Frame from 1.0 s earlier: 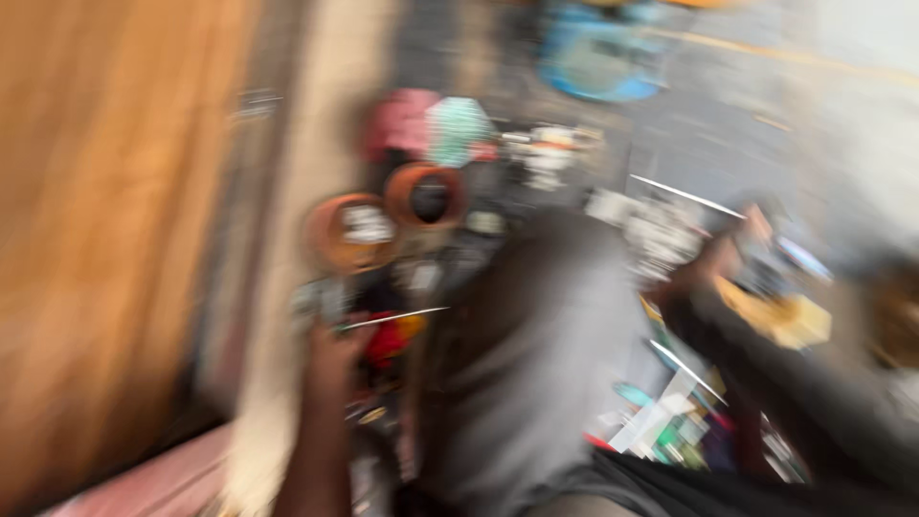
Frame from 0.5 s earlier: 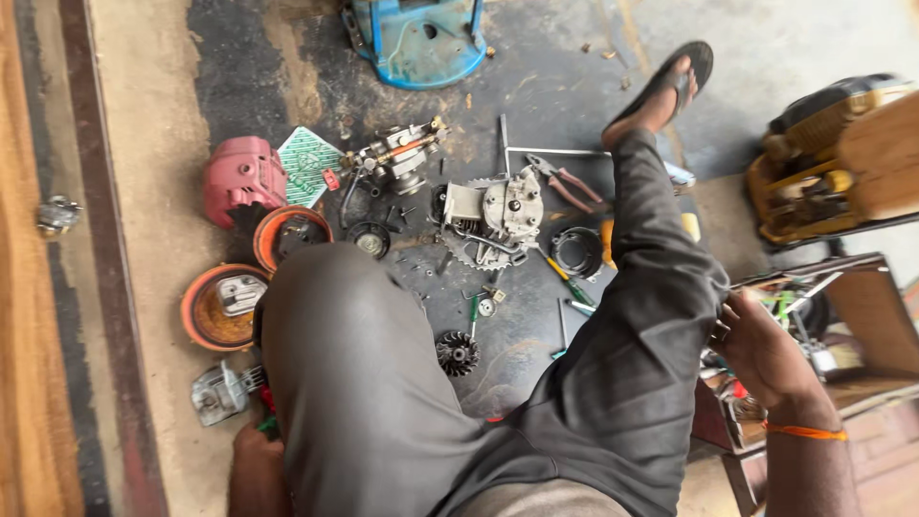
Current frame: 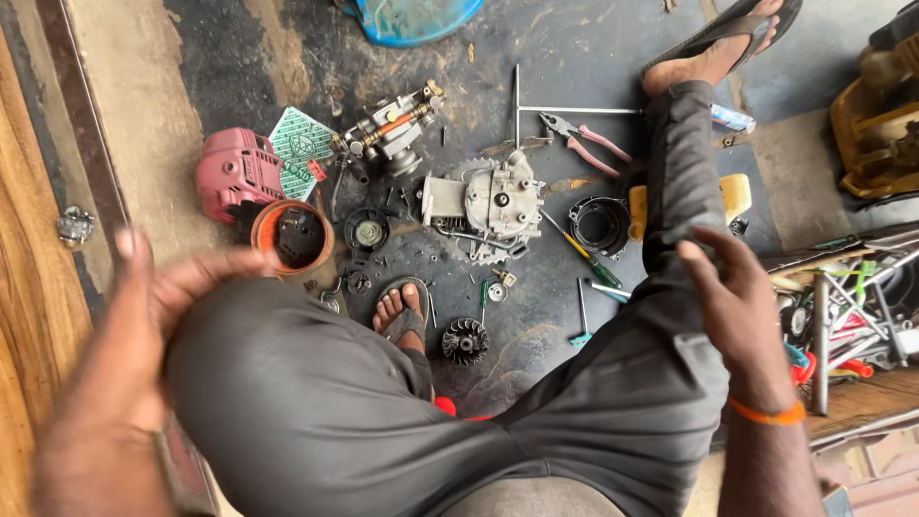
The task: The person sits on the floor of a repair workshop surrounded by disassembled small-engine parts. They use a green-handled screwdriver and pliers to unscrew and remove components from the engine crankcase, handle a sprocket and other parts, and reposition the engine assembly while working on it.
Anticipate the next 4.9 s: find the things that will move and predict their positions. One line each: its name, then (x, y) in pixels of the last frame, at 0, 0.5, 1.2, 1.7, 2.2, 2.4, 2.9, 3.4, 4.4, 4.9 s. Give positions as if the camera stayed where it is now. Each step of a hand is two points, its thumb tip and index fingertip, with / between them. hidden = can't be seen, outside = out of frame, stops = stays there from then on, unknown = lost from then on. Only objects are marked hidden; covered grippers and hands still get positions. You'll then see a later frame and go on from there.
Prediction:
silver engine crankcase assembly: (485, 203) (485, 203) (485, 203) (485, 203) (485, 203) (485, 203) (495, 187) (501, 195) (490, 189) (490, 189)
left hand: (150, 216)/(227, 227) (439, 209)/(418, 160) (94, 154)/(136, 140) (257, 400)/(275, 406) (83, 204)/(132, 211) (192, 73)/(183, 41) (537, 206)/(463, 150) (512, 232)/(498, 161) unknown
right hand: (682, 251)/(691, 232) (534, 246)/(538, 245) (513, 270)/(518, 266) (536, 238)/(541, 248) (550, 233)/(551, 239) (567, 216)/(566, 222) (539, 250)/(551, 249) (738, 247)/(741, 240) (633, 340)/(636, 338) (585, 337)/(591, 327)

